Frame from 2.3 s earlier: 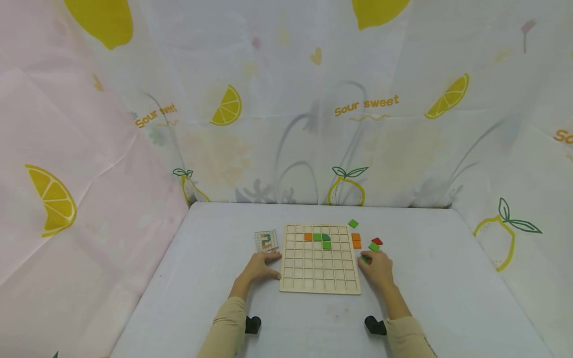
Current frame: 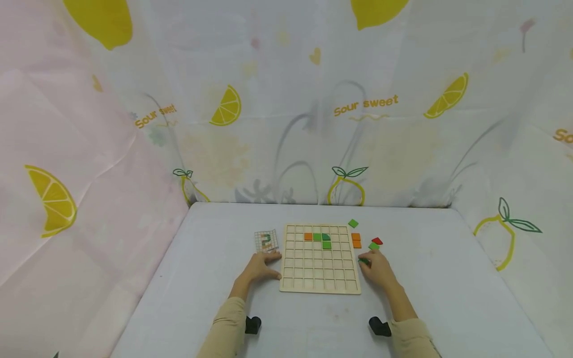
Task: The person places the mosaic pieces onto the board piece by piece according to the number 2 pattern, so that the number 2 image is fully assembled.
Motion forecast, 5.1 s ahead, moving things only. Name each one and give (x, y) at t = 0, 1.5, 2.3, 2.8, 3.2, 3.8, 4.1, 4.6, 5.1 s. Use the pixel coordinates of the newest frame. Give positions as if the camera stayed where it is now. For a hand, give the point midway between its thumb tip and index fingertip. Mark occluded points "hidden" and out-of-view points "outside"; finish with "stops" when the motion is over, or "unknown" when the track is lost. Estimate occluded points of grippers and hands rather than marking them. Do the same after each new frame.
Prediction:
dark green quarter-circle tile: (364, 260) (364, 258) (359, 257) (363, 256) (361, 256) (363, 257) (361, 257) (360, 253) (333, 253)
right hand: (356, 262) (358, 259) (356, 259) (359, 258) (359, 258) (359, 260) (359, 261) (357, 256) (330, 255)

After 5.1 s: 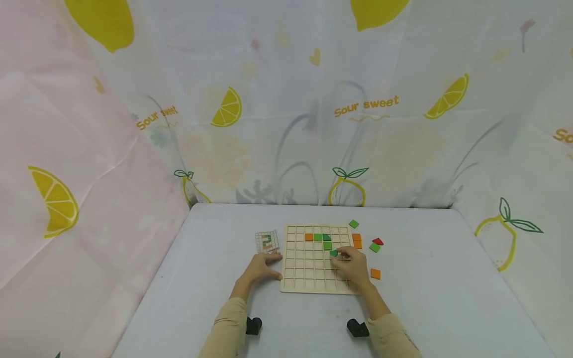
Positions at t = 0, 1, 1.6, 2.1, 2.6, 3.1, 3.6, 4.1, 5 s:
orange square tile: (375, 273) (375, 273) (375, 273) (375, 273) (376, 273) (377, 273) (376, 274) (376, 269) (366, 264)
right hand: (331, 256) (322, 258) (322, 256) (321, 255) (351, 254) (369, 272) (372, 274) (374, 269) (367, 254)

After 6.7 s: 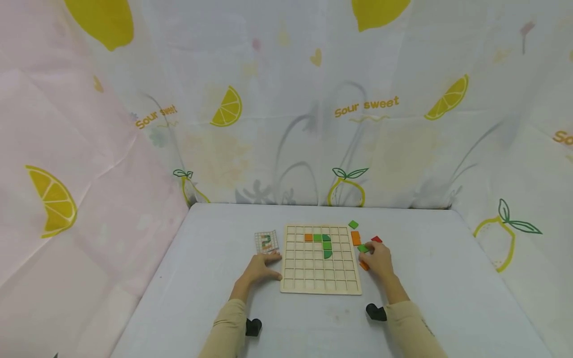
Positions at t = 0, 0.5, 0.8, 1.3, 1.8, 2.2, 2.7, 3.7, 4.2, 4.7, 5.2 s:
light green square tile: (363, 249) (327, 247) (318, 254) stops
right hand: (360, 252) (320, 249) (311, 255) (308, 258) (312, 256) (342, 240) (371, 238) (367, 248) stops

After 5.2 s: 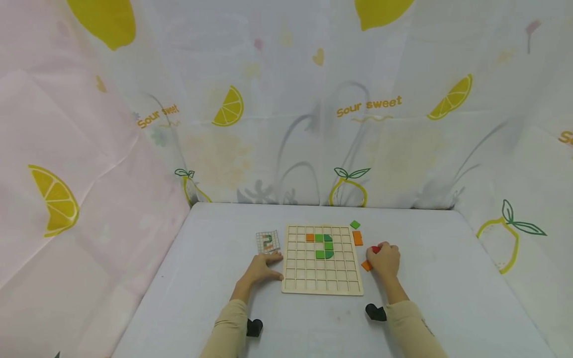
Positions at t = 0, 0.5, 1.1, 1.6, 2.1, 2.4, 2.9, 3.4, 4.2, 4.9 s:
red quarter-circle tile: (376, 250) (377, 250) (377, 250) (377, 249) (374, 246) (346, 242) (311, 250) stops
right hand: (372, 251) (371, 251) (373, 251) (373, 252) (368, 248) (341, 244) (306, 251) (304, 254) stops

